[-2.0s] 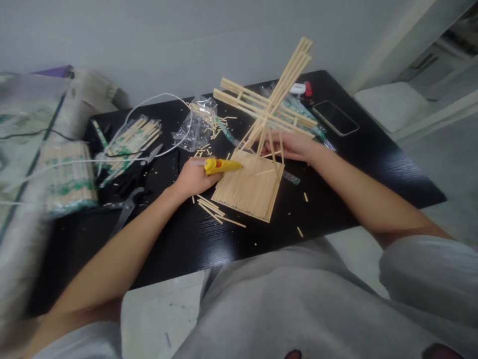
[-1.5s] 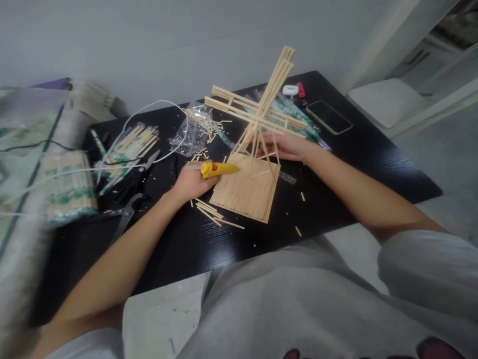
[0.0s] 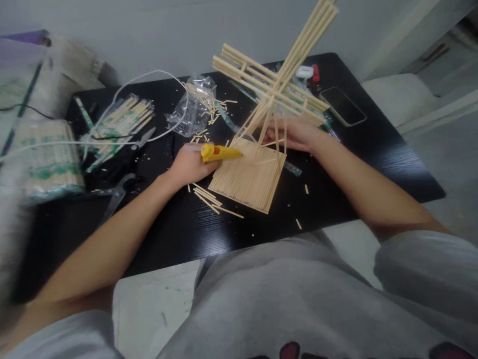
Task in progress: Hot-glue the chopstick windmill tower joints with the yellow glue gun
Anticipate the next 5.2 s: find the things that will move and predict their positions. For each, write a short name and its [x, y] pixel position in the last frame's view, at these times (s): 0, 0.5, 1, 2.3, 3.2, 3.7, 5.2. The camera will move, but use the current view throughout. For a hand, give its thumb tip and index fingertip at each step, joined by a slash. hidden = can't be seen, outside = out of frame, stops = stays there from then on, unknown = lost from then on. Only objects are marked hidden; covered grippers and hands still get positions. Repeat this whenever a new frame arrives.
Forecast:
short cut chopstick piece: [266, 161] [266, 161] [266, 161] [266, 161] [266, 161] [266, 161] [272, 142]

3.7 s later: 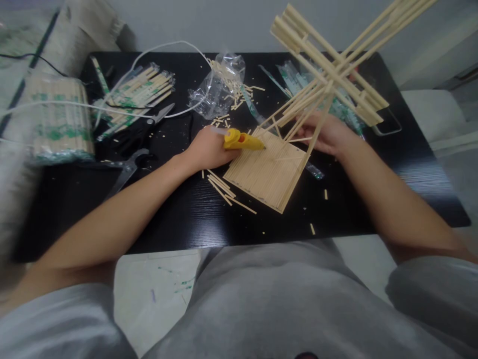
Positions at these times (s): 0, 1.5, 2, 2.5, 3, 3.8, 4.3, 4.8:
short cut chopstick piece: [286, 159] [297, 139] stops
right hand: [289, 119]/[294, 117] [284, 117]/[289, 117] [283, 115]/[287, 116] [284, 114]/[290, 115] [284, 108]/[288, 113] stops

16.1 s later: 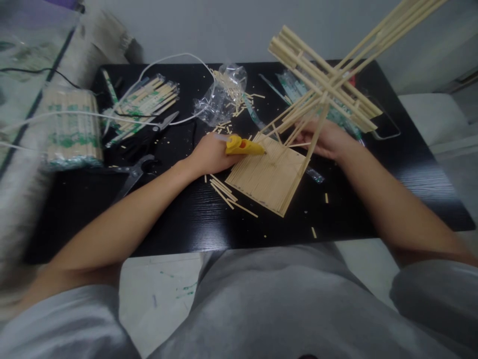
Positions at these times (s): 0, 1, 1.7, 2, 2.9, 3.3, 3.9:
left hand: [238, 154]/[236, 152] [237, 155]/[236, 151] [238, 155]/[238, 151] [238, 155]/[238, 151] [242, 154]/[238, 151] [238, 157]/[236, 155] [236, 155]/[227, 157]
right hand: [287, 125]/[293, 126] [289, 125]/[293, 123] [290, 125]/[292, 123] [290, 125]/[292, 123] [292, 125]/[298, 121] [287, 127]/[294, 128] [283, 125]/[284, 127]

